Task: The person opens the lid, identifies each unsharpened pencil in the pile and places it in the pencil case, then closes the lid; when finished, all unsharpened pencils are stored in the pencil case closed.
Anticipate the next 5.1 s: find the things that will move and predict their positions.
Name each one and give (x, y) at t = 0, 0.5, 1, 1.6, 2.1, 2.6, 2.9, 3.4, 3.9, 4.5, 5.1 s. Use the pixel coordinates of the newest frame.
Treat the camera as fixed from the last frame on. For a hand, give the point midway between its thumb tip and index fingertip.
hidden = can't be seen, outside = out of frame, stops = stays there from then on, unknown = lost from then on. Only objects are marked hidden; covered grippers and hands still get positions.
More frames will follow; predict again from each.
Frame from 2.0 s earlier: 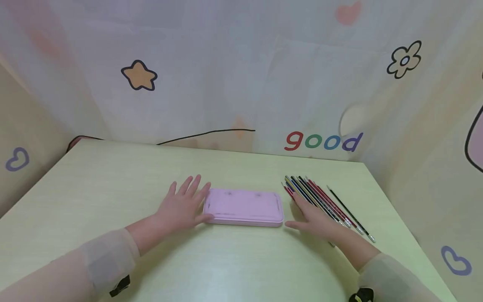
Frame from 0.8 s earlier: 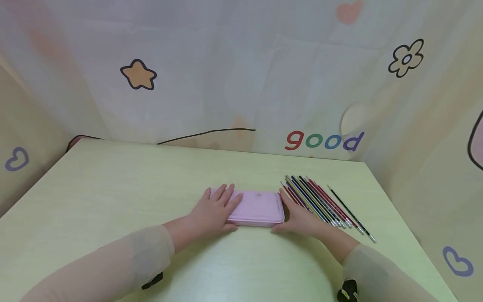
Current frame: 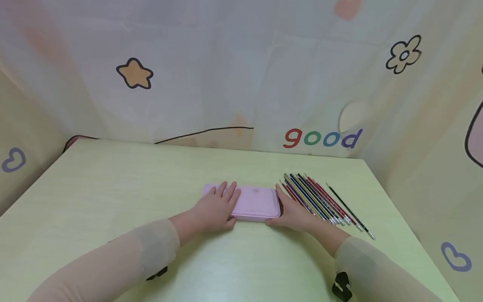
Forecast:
pink pencil case: (241, 204) (241, 203) (241, 202) (241, 204) (239, 202) (239, 195) stops
left hand: (241, 201) (243, 202) (245, 201) (229, 200) (212, 181) (211, 167) (212, 162) (209, 161) (215, 167) (215, 195) (215, 194)
right hand: (270, 199) (270, 199) (271, 198) (269, 198) (269, 198) (269, 197) (268, 197) (269, 199) (269, 199) (281, 196) (333, 205)

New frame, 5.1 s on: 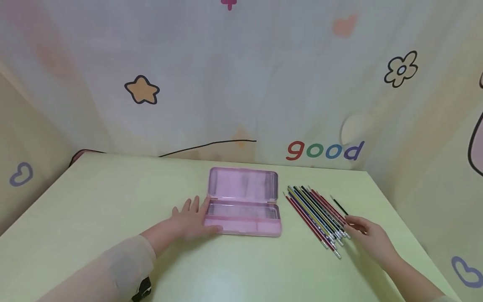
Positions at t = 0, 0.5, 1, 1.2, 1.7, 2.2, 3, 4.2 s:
black unsharpened pencil: (325, 211) (325, 211) (325, 211) (325, 211) (326, 210) (329, 207) (323, 195) (272, 200)
right hand: (339, 216) (342, 226) (342, 231) (342, 231) (344, 231) (352, 223) (351, 207) (305, 203)

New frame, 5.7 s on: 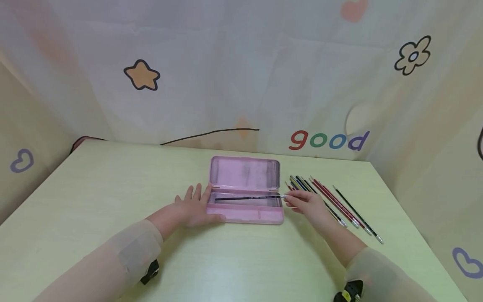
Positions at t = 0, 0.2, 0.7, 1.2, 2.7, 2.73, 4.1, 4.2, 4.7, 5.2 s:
dark unsharpened pencil: (318, 198) (318, 198) (318, 198) (318, 198) (318, 198) (318, 198) (326, 193) (326, 190) (303, 190) (277, 194)
right hand: (285, 193) (282, 194) (279, 197) (300, 196) (338, 223) (338, 223) (347, 207) (347, 205) (330, 201) (310, 200)

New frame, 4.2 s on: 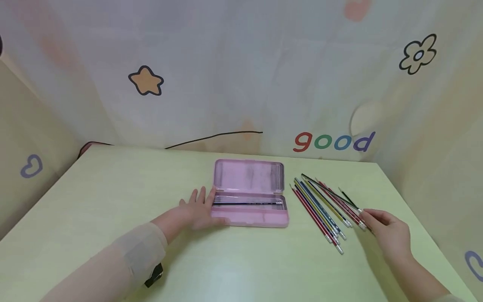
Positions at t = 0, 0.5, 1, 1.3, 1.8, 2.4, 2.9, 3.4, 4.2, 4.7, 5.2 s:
dark unsharpened pencil: (331, 192) (308, 192) (282, 197) (269, 201) (257, 200) (250, 202) stops
right hand: (353, 207) (336, 203) (315, 202) (303, 202) (292, 196) (285, 196) (282, 197) (281, 198) (303, 200) (330, 208) (336, 225)

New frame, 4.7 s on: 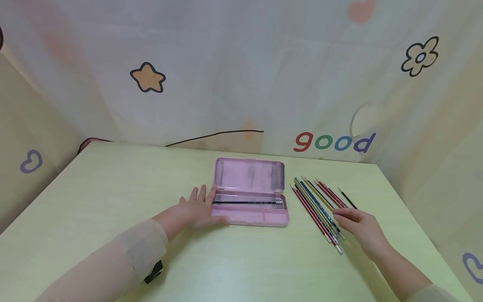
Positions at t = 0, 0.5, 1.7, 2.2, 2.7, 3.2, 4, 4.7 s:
navy striped unsharpened pencil: (319, 205) (319, 205) (332, 200) (324, 195) (308, 197) (285, 196) (257, 196) (250, 200)
right hand: (329, 209) (336, 225) (353, 213) (353, 206) (339, 203) (318, 198) (291, 192) (285, 193)

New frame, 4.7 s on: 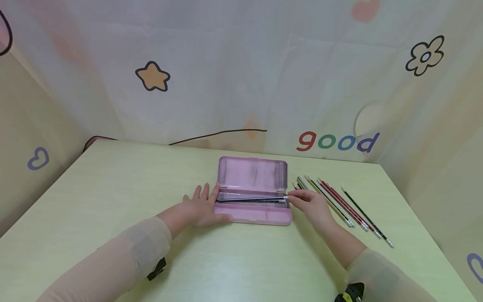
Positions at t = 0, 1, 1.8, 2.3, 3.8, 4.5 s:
right hand: (288, 192) (284, 196) (285, 198) (290, 198) (336, 222) (334, 224)

